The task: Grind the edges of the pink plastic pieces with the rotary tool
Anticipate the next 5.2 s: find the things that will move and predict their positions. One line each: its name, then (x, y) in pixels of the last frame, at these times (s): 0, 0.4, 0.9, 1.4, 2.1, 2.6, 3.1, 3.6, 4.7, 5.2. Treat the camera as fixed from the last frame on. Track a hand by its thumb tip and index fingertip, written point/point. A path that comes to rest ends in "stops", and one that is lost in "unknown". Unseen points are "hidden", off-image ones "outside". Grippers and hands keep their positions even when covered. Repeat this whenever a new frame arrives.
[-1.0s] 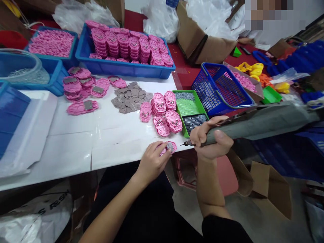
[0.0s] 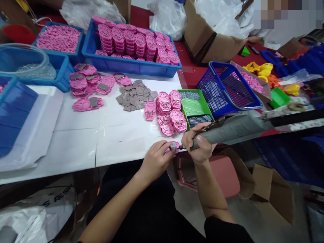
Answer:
gray rotary tool: (228, 131) (232, 133) (229, 131) (226, 134) (270, 120) (250, 106) (247, 106) (281, 131) (211, 128) (208, 129)
pink plastic shell: (172, 147) (172, 147) (172, 147) (172, 147) (171, 149) (165, 148) (156, 143) (162, 147) stops
left hand: (175, 154)/(176, 151) (175, 153)/(176, 150) (174, 153)/(175, 151) (174, 153)/(176, 150) (165, 156)/(174, 151) (168, 153)/(167, 154) (159, 152)/(164, 149) (167, 153)/(167, 147) (170, 154)/(169, 152) (170, 153)/(168, 152)
right hand: (198, 135)/(196, 131) (200, 137)/(197, 131) (197, 135)/(196, 130) (194, 142)/(192, 135) (236, 120)/(233, 115) (222, 106)/(223, 104) (222, 105)/(223, 106) (233, 127)/(232, 121) (180, 134)/(181, 130) (179, 136)/(177, 129)

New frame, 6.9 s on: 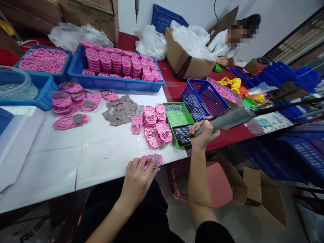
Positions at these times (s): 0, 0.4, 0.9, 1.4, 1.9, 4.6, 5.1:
gray rotary tool: (226, 120) (222, 120) (210, 151) (204, 152) (197, 149) (232, 151) (237, 141)
pink plastic shell: (152, 161) (159, 159) (160, 159) (159, 159) (157, 159) (80, 132) (80, 132)
pink plastic shell: (137, 124) (137, 124) (137, 124) (137, 124) (137, 124) (133, 142) (134, 150)
left hand: (156, 166)/(154, 159) (161, 164)/(162, 158) (162, 164)/(163, 159) (162, 164)/(163, 159) (162, 164)/(164, 159) (127, 152)/(133, 139) (127, 131)/(126, 128)
right hand: (206, 120)/(206, 119) (203, 120)/(204, 119) (182, 153)/(182, 147) (177, 152)/(177, 146) (170, 155)/(170, 148) (220, 148)/(216, 140) (214, 143)/(209, 136)

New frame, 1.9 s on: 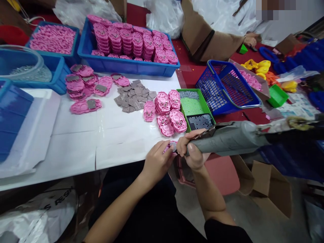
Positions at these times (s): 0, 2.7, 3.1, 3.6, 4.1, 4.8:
gray rotary tool: (222, 140) (262, 145) (272, 134) (274, 139) (270, 139) (265, 140)
pink plastic shell: (170, 148) (95, 117) stops
pink plastic shell: (149, 111) (146, 129) (146, 138) stops
small gray cover plate: hidden hidden hidden hidden (137, 102) (144, 143)
left hand: (174, 153)/(176, 148) (140, 139)/(145, 126) (140, 118)/(139, 115) (133, 109)/(141, 108) (136, 109)/(142, 107) (145, 144)/(152, 145)
right hand: (188, 145)/(188, 138) (246, 141)/(241, 132) (241, 134)/(234, 127) (243, 136)/(236, 130) unknown

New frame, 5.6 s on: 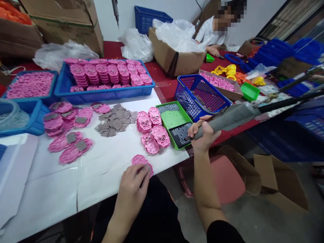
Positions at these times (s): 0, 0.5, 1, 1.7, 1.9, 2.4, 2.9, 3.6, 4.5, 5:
gray rotary tool: (227, 121) (222, 118) (221, 117) (220, 117) (231, 121) (222, 118) (219, 118) (248, 149) (217, 148) (200, 144)
pink plastic shell: (142, 166) (145, 165) (152, 164) (153, 163) (153, 163) (153, 162) (153, 163) (151, 161) (153, 163) (154, 162)
small gray cover plate: (144, 171) (147, 170) (152, 168) (154, 166) (155, 165) (156, 164) (158, 163) hidden (157, 164) (157, 164)
left hand: (148, 173)/(151, 168) (150, 173)/(154, 168) (157, 171)/(160, 167) (161, 167)/(160, 161) (162, 167)/(160, 161) (158, 167)/(159, 163) (154, 169)/(157, 165) (170, 164)/(169, 158) (157, 170)/(158, 164) (157, 169)/(159, 166)
right hand: (203, 122)/(202, 120) (199, 122)/(198, 119) (200, 121)/(199, 119) (198, 122)/(197, 119) (206, 124)/(204, 120) (200, 119)/(199, 118) (199, 118)/(199, 118) (210, 146)/(206, 138) (186, 151)/(184, 144) (175, 146)/(175, 141)

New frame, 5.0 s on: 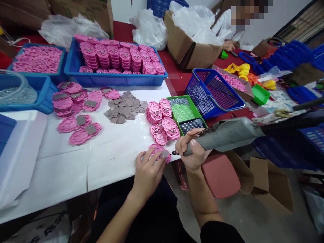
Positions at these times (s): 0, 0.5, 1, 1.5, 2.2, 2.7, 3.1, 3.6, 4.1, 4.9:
gray rotary tool: (219, 138) (219, 138) (218, 137) (220, 137) (217, 139) (214, 140) (212, 139) (209, 138) (252, 116) (237, 113)

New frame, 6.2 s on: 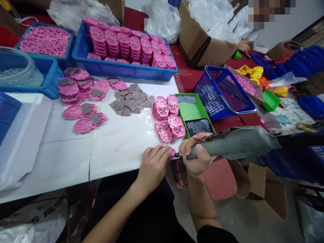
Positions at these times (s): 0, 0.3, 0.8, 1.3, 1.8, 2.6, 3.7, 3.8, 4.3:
gray rotary tool: (228, 145) (227, 144) (231, 145) (227, 144) (213, 141) (290, 118) (251, 115) (252, 116) (240, 145)
small gray cover plate: (170, 153) (169, 151) (170, 152) (169, 151) (169, 151) (165, 156) (168, 162) stops
left hand: (168, 156)/(172, 151) (168, 157)/(172, 153) (169, 157)/(172, 152) (169, 157)/(171, 153) (168, 156)/(171, 153) (167, 158)/(167, 153) (169, 163)/(171, 158) stops
right hand: (196, 143)/(195, 137) (196, 142)/(197, 136) (197, 143)/(198, 137) (196, 142)/(196, 137) (183, 144)/(186, 139) (254, 116)/(252, 113) (219, 114)/(221, 119) (220, 114)/(222, 117) (201, 145)/(203, 142)

